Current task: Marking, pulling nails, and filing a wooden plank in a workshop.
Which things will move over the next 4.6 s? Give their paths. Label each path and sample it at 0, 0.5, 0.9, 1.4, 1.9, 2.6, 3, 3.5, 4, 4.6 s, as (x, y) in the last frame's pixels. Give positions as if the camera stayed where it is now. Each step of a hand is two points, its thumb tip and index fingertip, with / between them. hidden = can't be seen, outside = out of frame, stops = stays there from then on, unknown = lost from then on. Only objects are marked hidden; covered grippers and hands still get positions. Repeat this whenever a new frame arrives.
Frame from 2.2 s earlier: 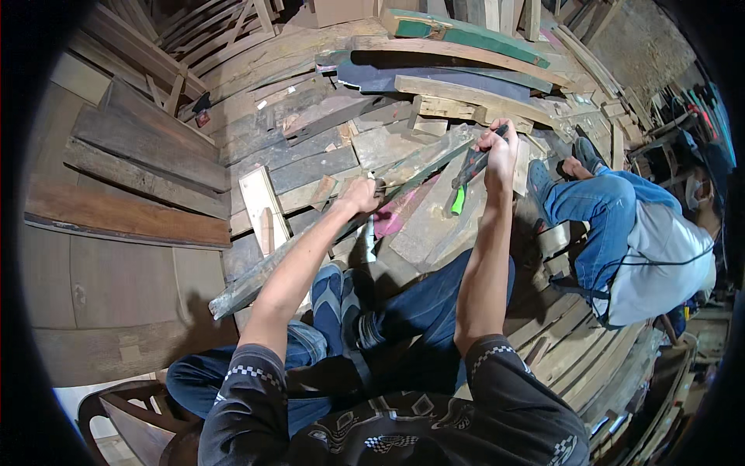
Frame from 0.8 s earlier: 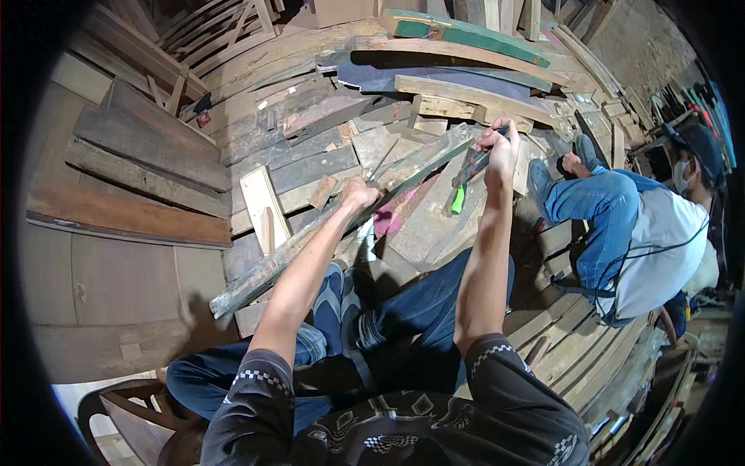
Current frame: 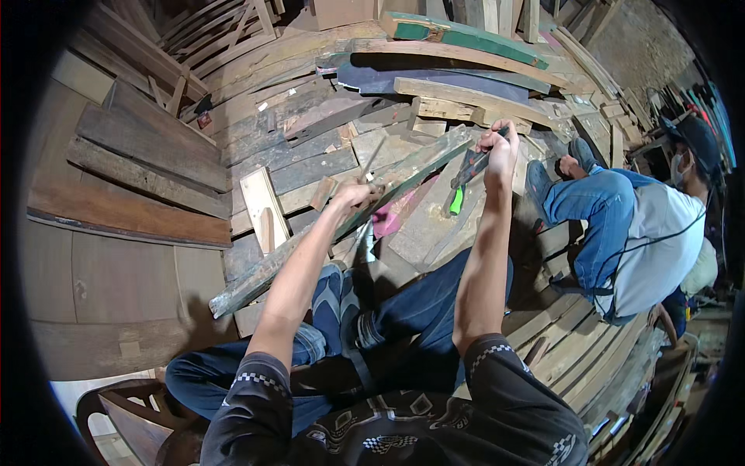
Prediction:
pincers with black and orange handles: (477, 161) (470, 158) (468, 161) (456, 160) (430, 163) (427, 156) (397, 165) (381, 174) (376, 175) (370, 172)
thin metal file: (372, 160) (330, 168) (335, 191) stops
left hand: (378, 188)/(371, 193) (328, 172)/(310, 168) (332, 167)/(315, 147) (236, 233)/(230, 236) (216, 294)/(211, 286) (238, 275)/(228, 265) (323, 206)/(308, 206) (329, 218)/(312, 213) (333, 222)/(315, 213) (328, 225)/(315, 218)
right hand: (488, 140)/(496, 129) (481, 138)/(488, 122) (480, 141)/(487, 123) (468, 144)/(467, 116) (450, 140)/(445, 112) (440, 145)/(442, 117) (406, 169)/(406, 139) (386, 183)/(382, 154) (381, 186)/(376, 162) (370, 183)/(367, 159)

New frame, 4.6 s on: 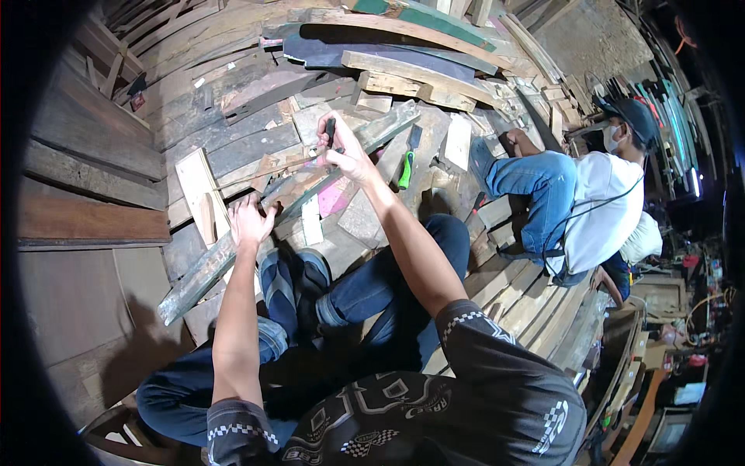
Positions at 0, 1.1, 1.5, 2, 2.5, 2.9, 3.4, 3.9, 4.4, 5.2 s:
long weathered plank with green edge: (291, 193) (295, 190) (289, 193) (286, 196) (283, 197) (284, 193) (290, 200) (293, 210) (298, 211) (298, 202)
pincers with black and orange handles: (325, 144) (326, 135) (321, 136) (326, 135) (327, 136) (327, 130) (330, 137) (334, 149) (332, 145) (376, 133)
left hand: (273, 206)/(258, 199) (279, 208)/(258, 196) (288, 217)/(258, 200) (288, 213)/(260, 197) (290, 214)/(262, 198) (292, 212)/(261, 199) (296, 218)/(265, 206) (294, 232)/(267, 215) (292, 240)/(270, 220) (293, 230)/(265, 210)
right hand: (325, 156)/(322, 131) (312, 132)/(315, 135) (306, 111)/(306, 113) (315, 105)/(317, 110) (319, 105)/(319, 111) (316, 96)/(314, 105) (320, 105)/(316, 113) (323, 124)/(320, 132) (309, 114)/(309, 121) (406, 79)/(414, 96)

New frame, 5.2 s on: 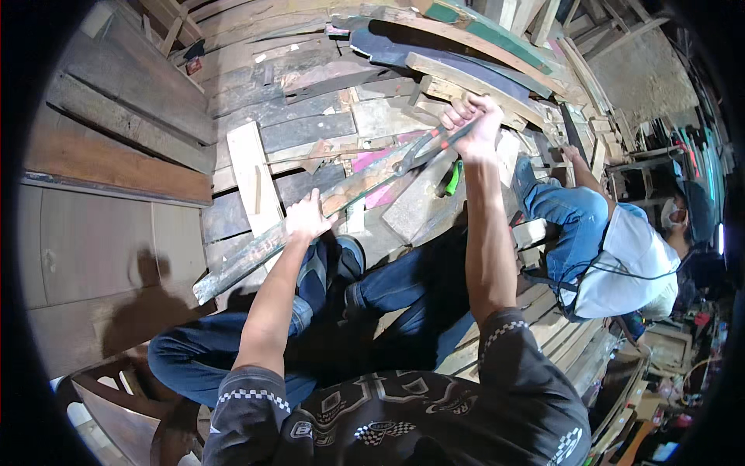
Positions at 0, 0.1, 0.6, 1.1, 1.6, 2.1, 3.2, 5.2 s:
pincers with black and orange handles: (436, 141) (444, 147) (561, 199) (502, 258) (494, 251) (527, 237) (436, 147) (424, 138)
right hand: (471, 96)/(477, 113) (491, 103)/(491, 120) (626, 204)/(614, 210) (516, 255)/(518, 256) (505, 261)/(509, 238) (546, 254)/(554, 224) (443, 153)/(447, 131) (427, 103)/(425, 107)

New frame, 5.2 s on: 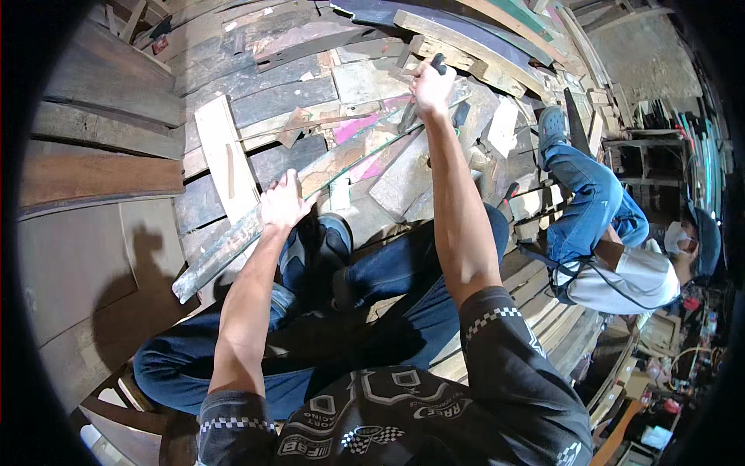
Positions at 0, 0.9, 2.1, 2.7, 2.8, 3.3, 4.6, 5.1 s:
long weathered plank with green edge: (321, 172) (321, 175) (326, 170) (336, 155) (336, 155) (338, 151) (332, 159) (314, 171)
pincers with black and orange handles: (417, 105) (411, 93) (436, 90) (534, 214) (517, 227) (496, 234) (517, 230) (535, 177)
left hand: (318, 193)/(292, 178) (314, 200)/(292, 182) (319, 194)/(291, 179) (312, 188)/(282, 169) (311, 188)/(282, 171) (310, 187)/(281, 174) (315, 188)/(287, 172) (306, 181)/(275, 157)
right hand: (420, 65)/(418, 70) (411, 45)/(407, 51) (444, 43)/(447, 46) (559, 193)/(556, 199) (540, 211)/(538, 216) (509, 225)/(515, 223) (539, 246)/(552, 221) (581, 213)/(598, 183)

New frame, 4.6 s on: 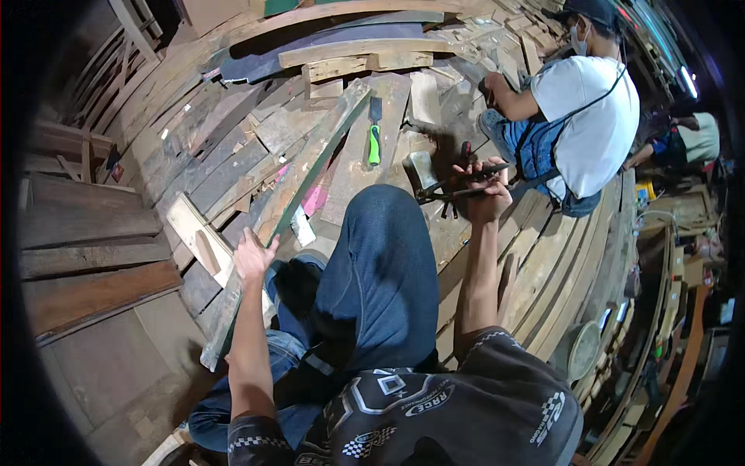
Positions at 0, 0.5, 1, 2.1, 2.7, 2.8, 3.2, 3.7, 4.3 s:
long weathered plank with green edge: (281, 206) (267, 223) (257, 254) (263, 248) (258, 253) (258, 253) (260, 250) stops
pincers with black and orange handles: (460, 186) (430, 129) (252, 238) (245, 248) (255, 242) (256, 238) (256, 238) (253, 255) (195, 332)
left hand: (277, 236)/(250, 233) (262, 235)/(234, 226) (227, 330)/(202, 315) (234, 338)/(218, 323) (225, 350)/(206, 333) (217, 348)/(202, 334) (211, 328)/(208, 328) (223, 346)/(212, 337) (231, 344)/(216, 329)
right hand: (490, 190)/(493, 159) (493, 134)/(494, 94) (273, 216)/(256, 178) (254, 229)/(242, 189) (266, 216)/(254, 181) (269, 210)/(257, 177) (273, 205)/(260, 177) (262, 236)/(243, 210) (199, 337)/(177, 316)

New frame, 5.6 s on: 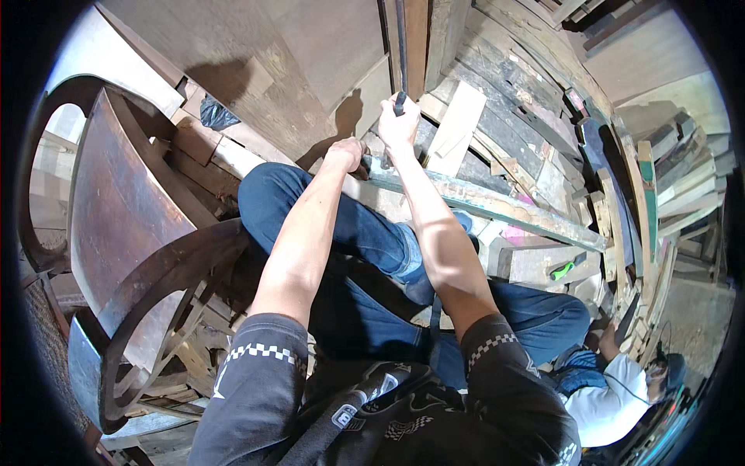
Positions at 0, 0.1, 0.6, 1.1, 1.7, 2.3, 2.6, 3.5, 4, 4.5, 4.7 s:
long weathered plank with green edge: (477, 200) (477, 200) (478, 200) (480, 202) (469, 197) (499, 192) (491, 184) (483, 193) (478, 197) (469, 198) (468, 196)
pincers with black and orange handles: (395, 126) (394, 125) (389, 124) (413, 132) (596, 212) (559, 348) (553, 347) (559, 344) (635, 311) (578, 254) (575, 253)
left hand: (359, 179)/(360, 157) (357, 173)/(358, 156) (356, 178)/(359, 159) (359, 182)/(362, 158) (346, 177)/(352, 152) (339, 160)/(339, 152) (332, 156)/(334, 145) (343, 162)/(341, 147) (380, 166)/(347, 149) (386, 169)/(365, 146) (380, 165)/(372, 145)
right hand: (384, 100)/(387, 107) (384, 100)/(387, 107) (381, 87)/(385, 96) (430, 92)/(431, 96) (640, 190)/(637, 205) (581, 360)/(574, 365) (570, 349)/(568, 353) (565, 355)/(580, 347) (641, 327)/(657, 319) (593, 249)/(601, 244) (589, 245)/(595, 240)

